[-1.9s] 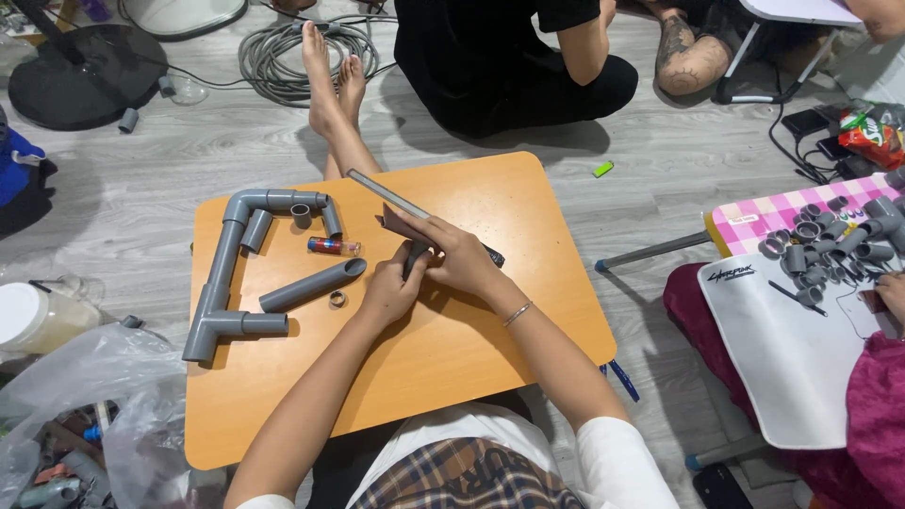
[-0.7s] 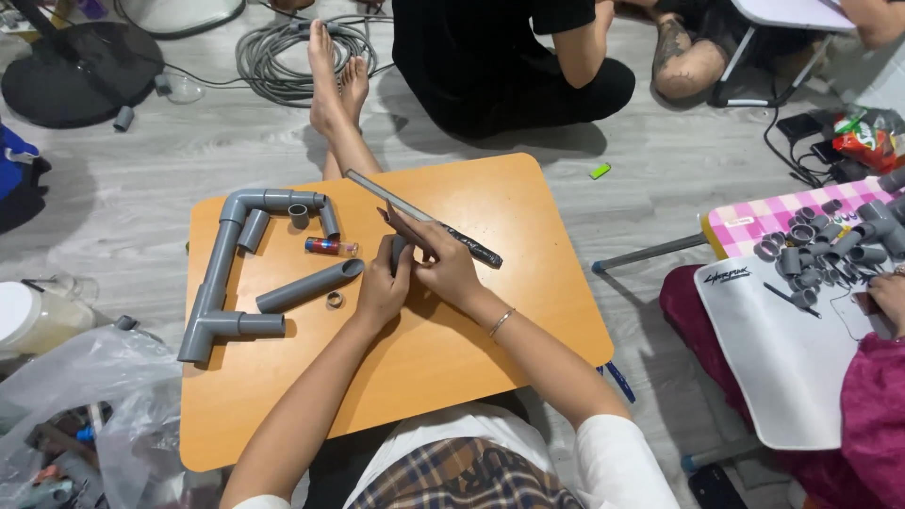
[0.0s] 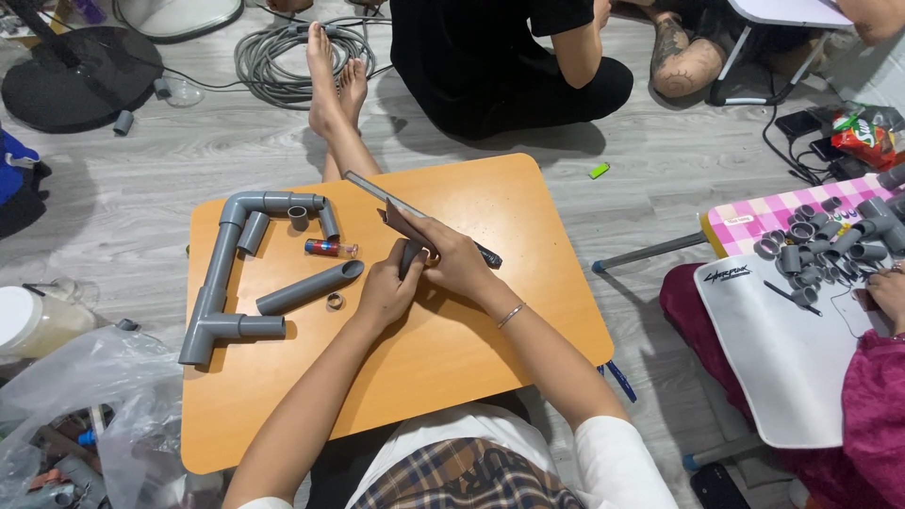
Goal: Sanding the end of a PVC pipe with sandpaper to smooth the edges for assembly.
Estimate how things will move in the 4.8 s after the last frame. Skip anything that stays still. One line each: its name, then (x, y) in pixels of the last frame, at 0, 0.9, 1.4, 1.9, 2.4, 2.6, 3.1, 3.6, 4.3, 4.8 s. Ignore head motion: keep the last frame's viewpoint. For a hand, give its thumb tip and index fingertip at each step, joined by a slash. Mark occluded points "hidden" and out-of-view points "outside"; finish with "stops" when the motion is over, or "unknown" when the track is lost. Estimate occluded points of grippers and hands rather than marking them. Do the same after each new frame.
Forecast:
left hand: (424, 253)/(414, 259) (418, 252)/(413, 259) (419, 253)/(410, 258) (421, 255)/(412, 256) (423, 270)/(411, 258) (424, 272)/(414, 257) (420, 274)/(414, 254) (425, 277)/(417, 258) (415, 257)/(408, 258) (420, 262)/(416, 265)
right hand: (420, 260)/(403, 206) (421, 271)/(404, 205) (419, 273)/(404, 202) (425, 252)/(399, 203) (417, 235)/(401, 203) (417, 235)/(401, 203) (414, 243)/(397, 213) (411, 244)/(402, 208) (412, 237)/(395, 224) (422, 222)/(403, 200)

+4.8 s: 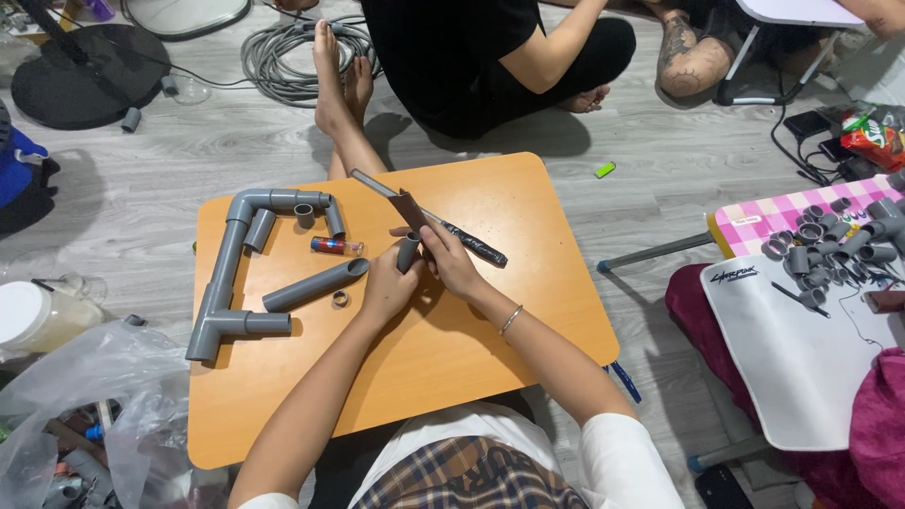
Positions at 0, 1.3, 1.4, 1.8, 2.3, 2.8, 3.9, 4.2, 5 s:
right hand: (425, 223)/(407, 200) (404, 256)/(402, 211) (399, 261)/(400, 210) (401, 259)/(402, 210) (401, 260)/(402, 213) (401, 259)/(400, 211) (406, 259)/(402, 213) (413, 246)/(403, 204) (414, 246)/(401, 208)

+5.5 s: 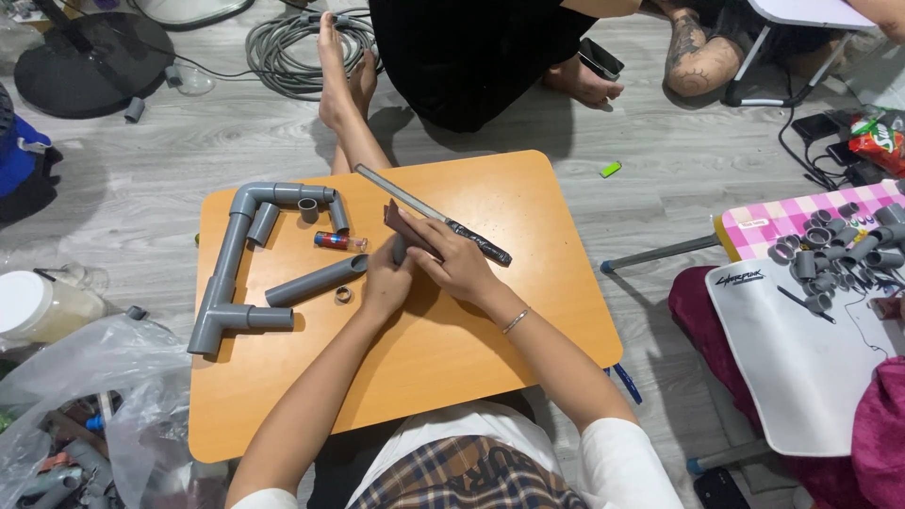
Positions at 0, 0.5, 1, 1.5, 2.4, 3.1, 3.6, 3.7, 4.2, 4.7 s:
folded brown sandpaper: (406, 226) (406, 227) (403, 226) (408, 226) (413, 221) (422, 217) (427, 211) (425, 212) (419, 215) (418, 218)
short gray PVC pipe: (399, 253) (400, 254) (395, 250) (408, 259) (410, 253) (420, 256) stops
left hand: (416, 248)/(415, 244) (413, 254)/(416, 249) (406, 253)/(410, 251) (423, 257)/(419, 266) (418, 261)/(423, 252) (429, 265)/(418, 266) (433, 265)/(420, 252) (433, 265)/(419, 256) stops
right hand: (409, 253)/(402, 211) (406, 255)/(401, 210) (405, 258)/(398, 211) (410, 252)/(402, 210) (400, 260)/(409, 203) (397, 253)/(413, 197) (412, 238)/(420, 199) (409, 241)/(418, 200) (399, 260)/(409, 205) (405, 253)/(408, 206)

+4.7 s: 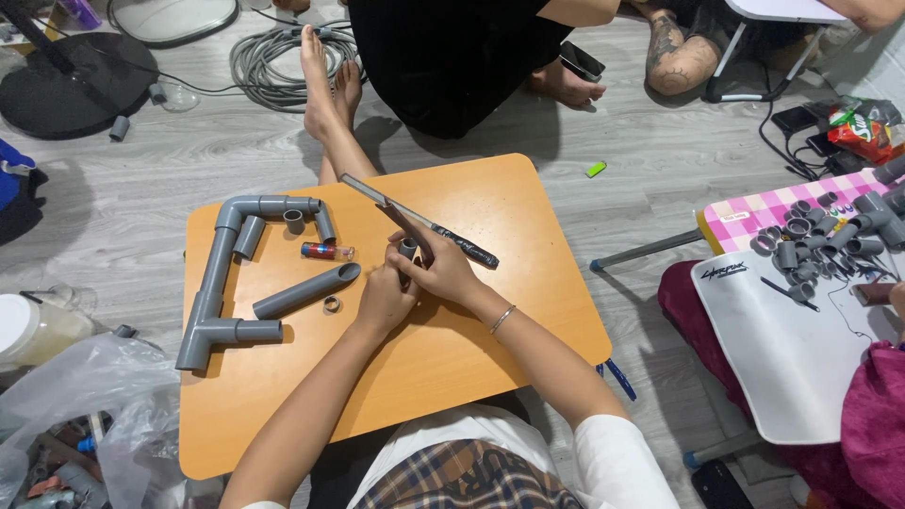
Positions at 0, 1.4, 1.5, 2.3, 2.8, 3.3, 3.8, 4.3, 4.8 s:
folded brown sandpaper: (403, 223) (396, 234) (393, 235) (395, 239) (394, 240) (395, 239) (394, 239) (395, 239) (388, 253)
left hand: (423, 269)/(407, 268) (412, 262)/(408, 268) (413, 264)/(406, 267) (408, 259)/(401, 280) (405, 257)/(398, 285) (408, 259)/(398, 285) (409, 258)/(396, 284) (410, 261)/(396, 284) (407, 269)/(401, 281)
right hand: (392, 259)/(393, 212) (401, 253)/(391, 220) (403, 254)/(392, 221) (393, 258)/(385, 220) (394, 259)/(385, 221) (395, 260)/(387, 221) (394, 260)/(386, 221) (394, 260)/(386, 220) (399, 259)/(381, 234)

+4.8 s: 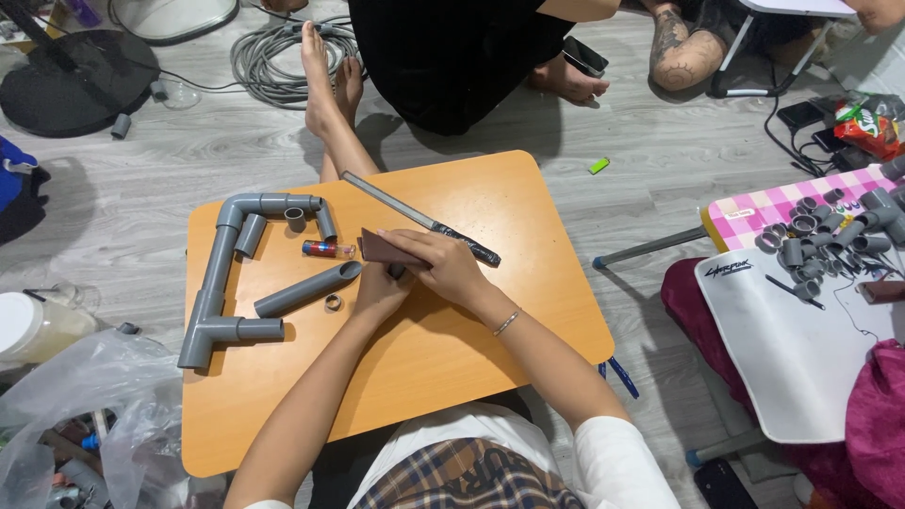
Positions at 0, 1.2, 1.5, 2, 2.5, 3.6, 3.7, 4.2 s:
folded brown sandpaper: (389, 250) (398, 234) (388, 248) (394, 237) (395, 234) (399, 225) (399, 225) (388, 242)
right hand: (400, 256)/(381, 231) (393, 259)/(390, 216) (392, 260)/(379, 227) (391, 259)/(388, 219) (378, 291)/(390, 219) (398, 255)/(394, 207) (393, 260)/(392, 209) (398, 253)/(388, 228)

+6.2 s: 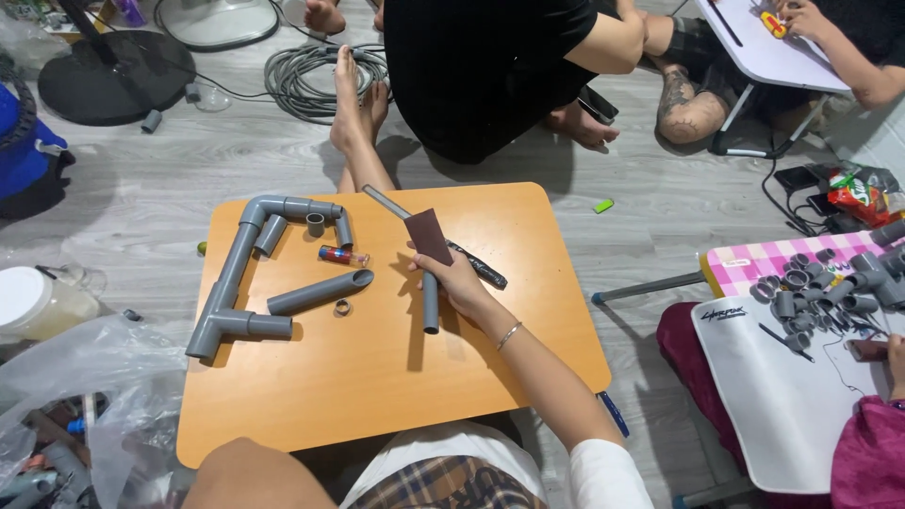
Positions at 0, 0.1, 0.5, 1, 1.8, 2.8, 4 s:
folded brown sandpaper: (428, 236) (427, 236) (444, 230) (446, 238) (422, 240) stops
short gray PVC pipe: (430, 300) (429, 300) (430, 286) (437, 285) (415, 269) (411, 274) (423, 270)
right hand: (413, 256)/(418, 255) (413, 256)/(418, 255) (431, 244)/(428, 239) (437, 246)/(436, 223) (417, 262)/(411, 223) (407, 271)/(413, 223) (406, 269)/(420, 223)

